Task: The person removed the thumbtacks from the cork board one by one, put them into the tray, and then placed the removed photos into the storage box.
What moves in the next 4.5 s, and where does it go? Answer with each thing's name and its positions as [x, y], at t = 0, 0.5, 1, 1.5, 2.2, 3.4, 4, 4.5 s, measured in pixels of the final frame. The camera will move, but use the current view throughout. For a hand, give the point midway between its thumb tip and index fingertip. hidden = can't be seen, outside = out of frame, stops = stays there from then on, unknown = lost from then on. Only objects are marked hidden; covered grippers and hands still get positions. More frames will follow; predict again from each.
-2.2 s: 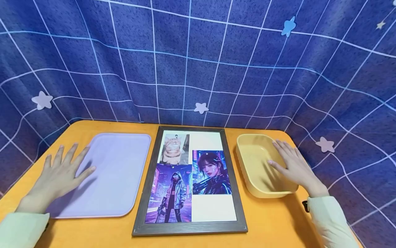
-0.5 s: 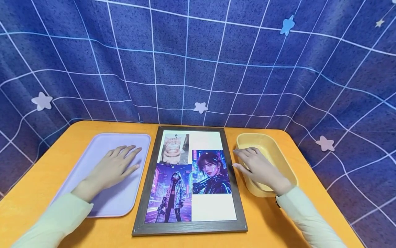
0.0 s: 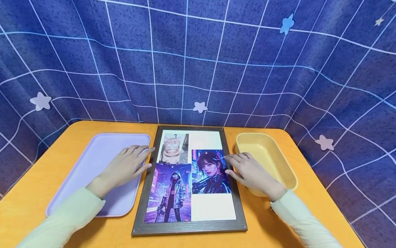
left hand: [148, 157] [158, 156] [169, 156] [182, 156] [195, 157] [202, 151] stops
right hand: [221, 164] [215, 171] [211, 175] [209, 178] stops

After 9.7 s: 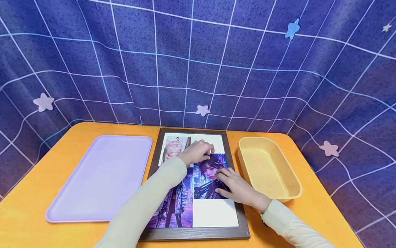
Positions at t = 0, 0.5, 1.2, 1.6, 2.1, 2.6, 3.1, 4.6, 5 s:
small metal thumbtack: hidden hidden hidden hidden hidden [209, 154] [202, 154] [162, 151] [145, 151]
left hand: [207, 156] [207, 155] [207, 156] [207, 156] [207, 155] [206, 155] [200, 155] [160, 150] [144, 149]

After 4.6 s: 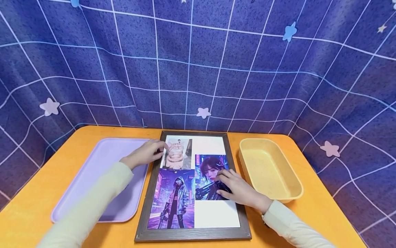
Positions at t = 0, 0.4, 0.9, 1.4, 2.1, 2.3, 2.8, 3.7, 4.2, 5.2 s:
small metal thumbtack: [163, 152] [147, 153] [137, 154] [135, 155] [135, 156] hidden hidden hidden [135, 156] [135, 156]
left hand: [161, 152] [146, 150] [136, 153] [133, 154] [133, 155] [135, 154] [145, 151] [167, 153] [181, 157] [196, 156]

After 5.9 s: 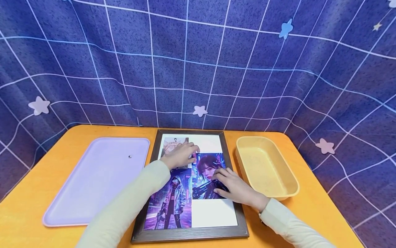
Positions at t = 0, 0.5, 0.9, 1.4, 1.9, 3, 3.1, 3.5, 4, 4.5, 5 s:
right hand: [208, 185] [208, 185] [209, 183] [214, 176] [228, 163] [265, 156] [268, 155] [278, 155] [280, 158] stops

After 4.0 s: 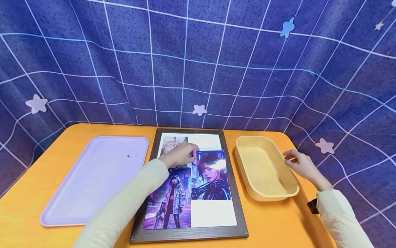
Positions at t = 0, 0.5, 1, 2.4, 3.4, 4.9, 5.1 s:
purple close-up portrait photo: [210, 174] [211, 174] [210, 174] [213, 162] [220, 143] [250, 152] [253, 154]
left hand: [194, 155] [193, 154] [195, 152] [198, 137] [201, 121] [229, 129] [232, 131]

